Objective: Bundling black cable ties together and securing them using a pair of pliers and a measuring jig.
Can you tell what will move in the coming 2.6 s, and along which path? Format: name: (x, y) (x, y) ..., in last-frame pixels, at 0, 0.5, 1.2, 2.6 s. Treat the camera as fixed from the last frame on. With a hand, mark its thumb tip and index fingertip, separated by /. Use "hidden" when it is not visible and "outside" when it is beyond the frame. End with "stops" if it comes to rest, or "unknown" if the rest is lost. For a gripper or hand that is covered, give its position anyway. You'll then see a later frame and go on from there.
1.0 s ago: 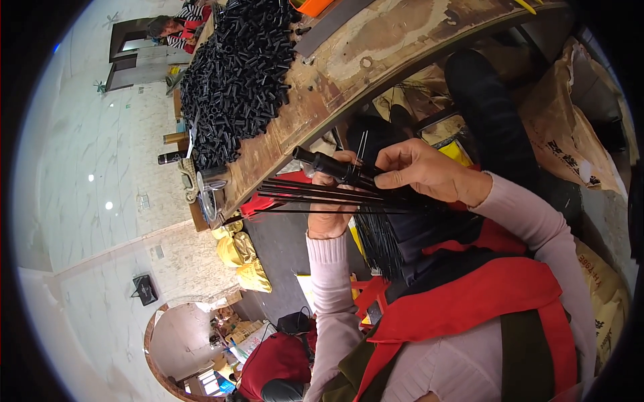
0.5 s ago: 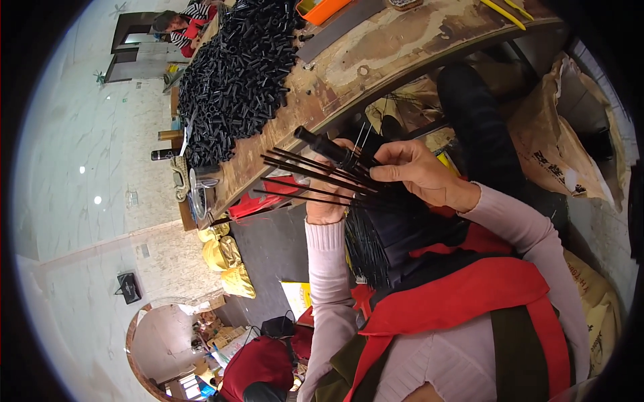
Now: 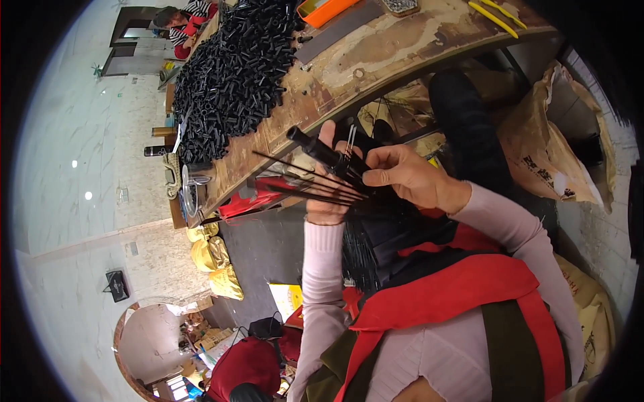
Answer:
left hand: (326, 160)/(330, 135) (358, 150)/(341, 142) (352, 143)/(345, 135) (356, 153)/(349, 142)
right hand: (365, 178)/(369, 173) (366, 163)/(367, 154) (364, 151)/(365, 144) (360, 166)/(362, 154)

